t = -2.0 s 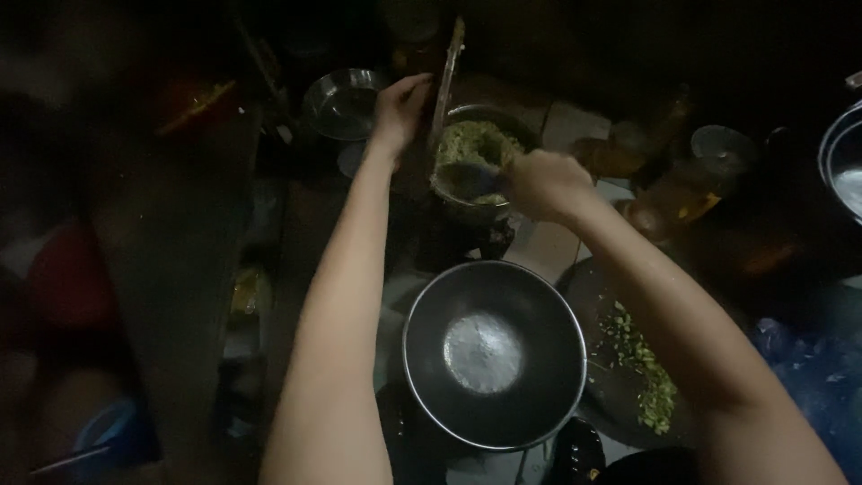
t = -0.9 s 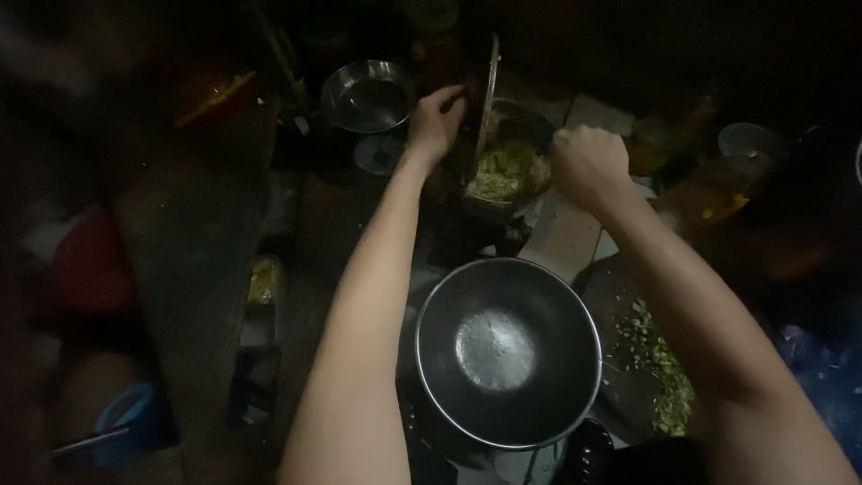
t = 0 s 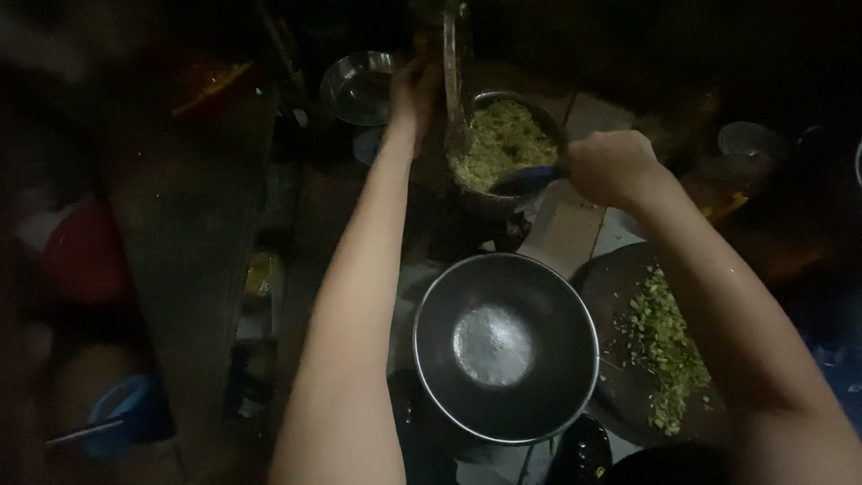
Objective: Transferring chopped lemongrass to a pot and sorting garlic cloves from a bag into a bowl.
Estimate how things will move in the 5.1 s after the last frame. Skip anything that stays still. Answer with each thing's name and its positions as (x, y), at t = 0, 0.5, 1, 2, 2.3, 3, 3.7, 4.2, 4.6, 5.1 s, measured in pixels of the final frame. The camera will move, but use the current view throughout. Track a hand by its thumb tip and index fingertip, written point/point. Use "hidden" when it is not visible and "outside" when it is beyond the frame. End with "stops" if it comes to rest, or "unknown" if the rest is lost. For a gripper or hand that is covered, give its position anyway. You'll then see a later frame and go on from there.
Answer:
glass pot lid: (454, 81) (469, 76) (468, 86) (457, 81) (458, 81) (502, 109) (468, 93) (453, 87) (453, 94) (463, 85)
blue plastic spoon: (532, 179) (512, 123) (541, 149) (521, 183) (516, 146) (529, 147) (521, 155) (489, 156) (490, 120) (518, 145)
left hand: (434, 64)/(429, 51) (446, 74)/(443, 58) (446, 79)/(434, 69) (436, 68)/(431, 54) (440, 76)/(438, 66) (477, 106)/(471, 93) (443, 88)/(441, 72) (434, 73)/(432, 63) (435, 84)/(430, 72) (443, 78)/(439, 64)
right hand: (584, 170)/(594, 180) (550, 148)/(534, 105) (584, 165)/(591, 179) (557, 177)/(576, 192) (567, 154)/(567, 154) (563, 176)/(569, 186) (573, 155)/(584, 166) (530, 170)/(524, 153) (530, 141)/(518, 104) (557, 166)/(563, 167)

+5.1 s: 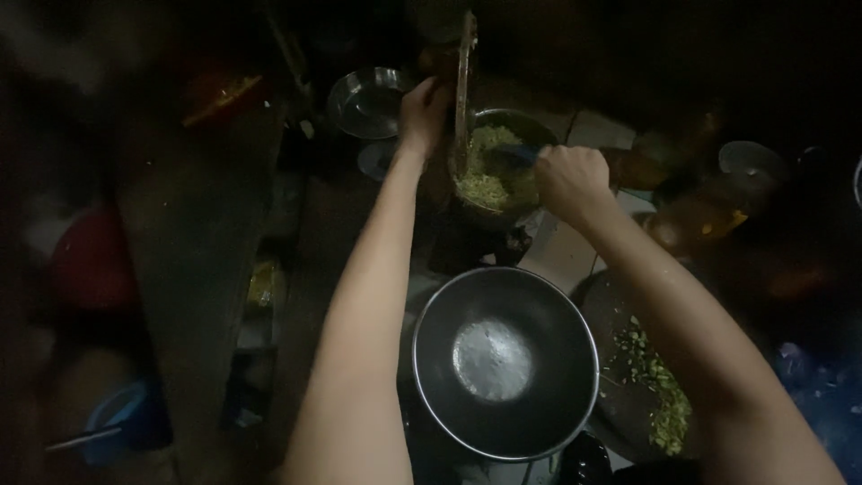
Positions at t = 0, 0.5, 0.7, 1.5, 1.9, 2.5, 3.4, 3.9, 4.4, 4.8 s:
glass pot lid: (465, 94) (454, 93) (458, 91) (502, 112) (445, 78) (468, 81) (478, 67) (479, 73) (469, 58) (473, 59)
blue plastic spoon: (519, 155) (529, 196) (529, 167) (499, 164) (487, 162) (554, 148) (539, 178) (530, 174) (520, 170) (513, 167)
left hand: (445, 87)/(441, 73) (422, 73)/(435, 65) (440, 83)/(436, 72) (476, 105)/(472, 90) (431, 76)/(433, 63) (442, 69)/(448, 59) (448, 65)/(451, 68) (458, 64)/(462, 61) (451, 57)/(453, 48) (452, 50)/(457, 42)
right hand: (556, 176)/(562, 177) (567, 192)/(585, 203) (566, 171)/(558, 165) (567, 158)/(571, 153) (534, 173)/(528, 168) (599, 168)/(578, 138) (578, 174)/(584, 181) (549, 168)/(562, 162) (568, 165)/(569, 158) (561, 173)/(564, 174)

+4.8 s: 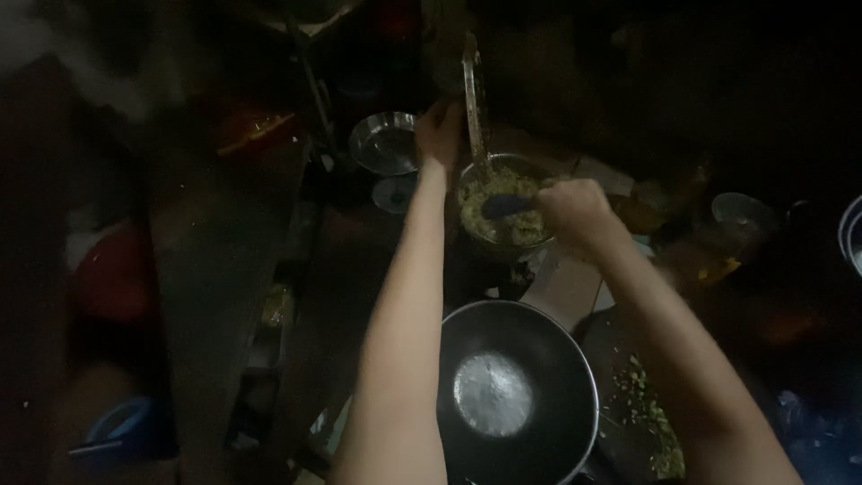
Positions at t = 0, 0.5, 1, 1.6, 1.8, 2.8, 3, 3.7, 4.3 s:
glass pot lid: (475, 108) (467, 105) (483, 123) (500, 153) (491, 154) (503, 160) (504, 147) (479, 139) (484, 155)
blue plastic spoon: (509, 205) (534, 225) (520, 193) (543, 190) (544, 211) hidden hidden (521, 182) (543, 204)
left hand: (457, 100)/(461, 93) (445, 96)/(447, 86) (452, 116)/(450, 114) (477, 150)/(469, 140) (469, 148)/(465, 140) (479, 151)/(470, 142) (478, 143)/(471, 134) (456, 136)/(452, 127) (462, 145)/(456, 137)
right hand: (553, 212)/(556, 213) (579, 222)/(585, 227) (545, 202)/(541, 170) (571, 209)/(577, 220) (592, 211)/(598, 220) (561, 205)/(566, 213) (564, 207)/(571, 209) (558, 202)/(569, 206) (585, 209)/(592, 216)

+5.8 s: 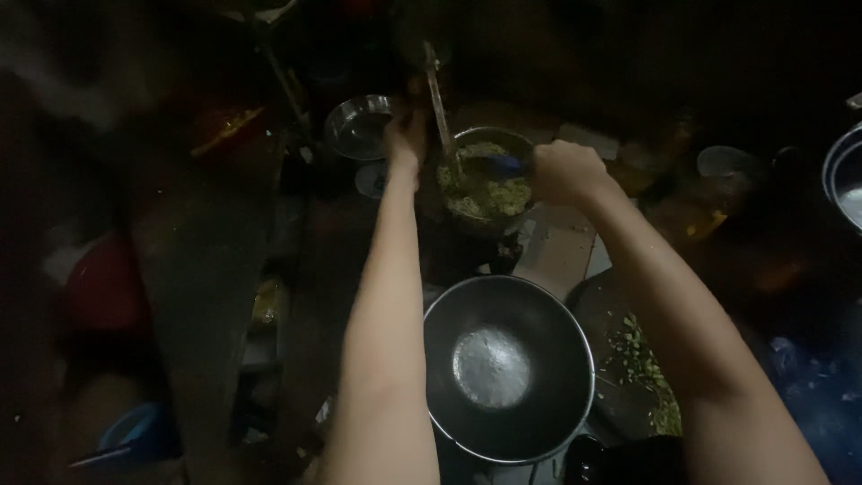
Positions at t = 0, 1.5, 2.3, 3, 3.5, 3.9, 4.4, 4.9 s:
glass pot lid: (440, 110) (469, 129) (436, 105) (434, 107) (448, 109) (428, 105) (453, 121) (464, 136)
blue plastic spoon: (504, 164) (508, 167) (503, 138) (484, 144) (509, 157) (493, 198) (512, 144) (493, 161)
left hand: (419, 113)/(411, 104) (446, 126)/(437, 115) (416, 107)/(417, 95) (416, 111)/(412, 99) (427, 112)/(423, 108) (407, 102)/(405, 92) (430, 121)/(419, 114) (442, 131)/(434, 122)
right hand: (541, 184)/(550, 183) (536, 185)/(543, 189) (529, 160)/(533, 160) (509, 184)/(508, 144) (533, 175)/(542, 185) (525, 196)/(534, 203) (543, 167)/(541, 154) (534, 186)/(538, 195)

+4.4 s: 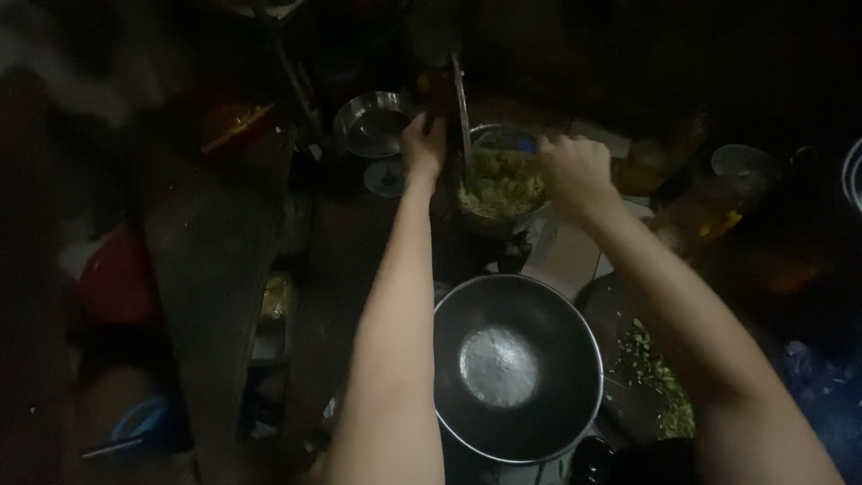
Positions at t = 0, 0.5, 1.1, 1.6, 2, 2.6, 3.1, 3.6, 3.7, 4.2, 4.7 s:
glass pot lid: (463, 119) (474, 134) (437, 115) (436, 108) (448, 109) (466, 130) (451, 123) (440, 116) (439, 117) (436, 120) (450, 117)
blue plastic spoon: (524, 143) (504, 160) (483, 180) (503, 201) (499, 136) (508, 156) (520, 195) (478, 155) (472, 174) (479, 145) (507, 160)
left hand: (439, 118)/(429, 111) (452, 129)/(443, 119) (419, 109)/(423, 98) (418, 105)/(415, 93) (426, 110)/(414, 103) (443, 120)/(437, 110) (430, 113)/(428, 104) (420, 110)/(416, 101) (416, 108)/(412, 100) (418, 114)/(419, 106) (430, 110)/(425, 105)
right hand: (556, 166)/(554, 153) (545, 186)/(549, 195) (521, 188)/(520, 184) (537, 193)/(548, 189) (530, 156)/(524, 123) (531, 190)/(534, 190) (567, 188)/(577, 198) (521, 181)/(524, 178) (508, 204)/(477, 160) (517, 191)/(500, 132) (533, 182)/(543, 192)

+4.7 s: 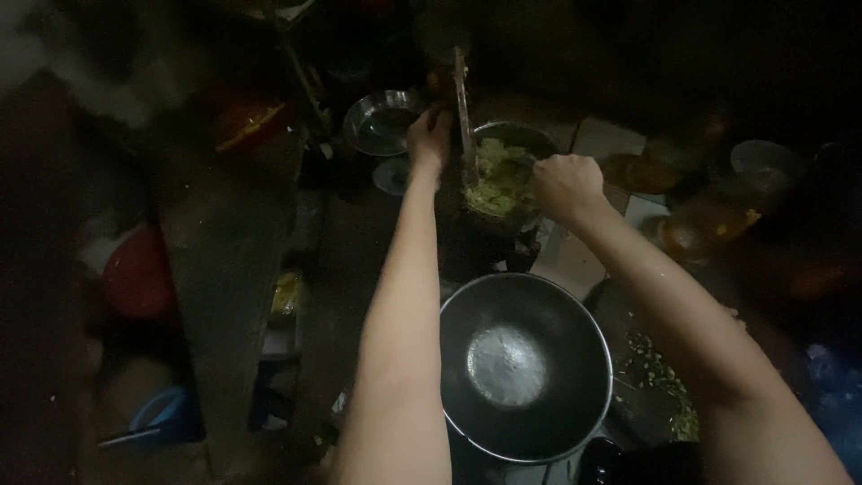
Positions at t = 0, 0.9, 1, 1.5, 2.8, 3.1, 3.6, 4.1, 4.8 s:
glass pot lid: (465, 119) (458, 113) (456, 110) (462, 116) (453, 109) (470, 121) (496, 137) (464, 109) (466, 118)
blue plastic spoon: (523, 162) (528, 140) (499, 140) (499, 145) (524, 155) (520, 142) (511, 154) (502, 165) (540, 189)
left hand: (445, 112)/(440, 106) (438, 110)/(435, 101) (436, 111)/(432, 102) (440, 106)/(441, 97) (432, 99)/(429, 88) (448, 116)/(438, 107) (472, 127)/(460, 116) (442, 106)/(441, 96) (441, 112)/(428, 106)
right hand: (549, 184)/(559, 194) (555, 168)/(561, 154) (541, 176)/(526, 142) (530, 167)/(522, 142) (578, 163)/(583, 168) (547, 170)/(552, 156) (554, 184)/(560, 193) (548, 191)/(552, 186) (587, 180)/(597, 187)

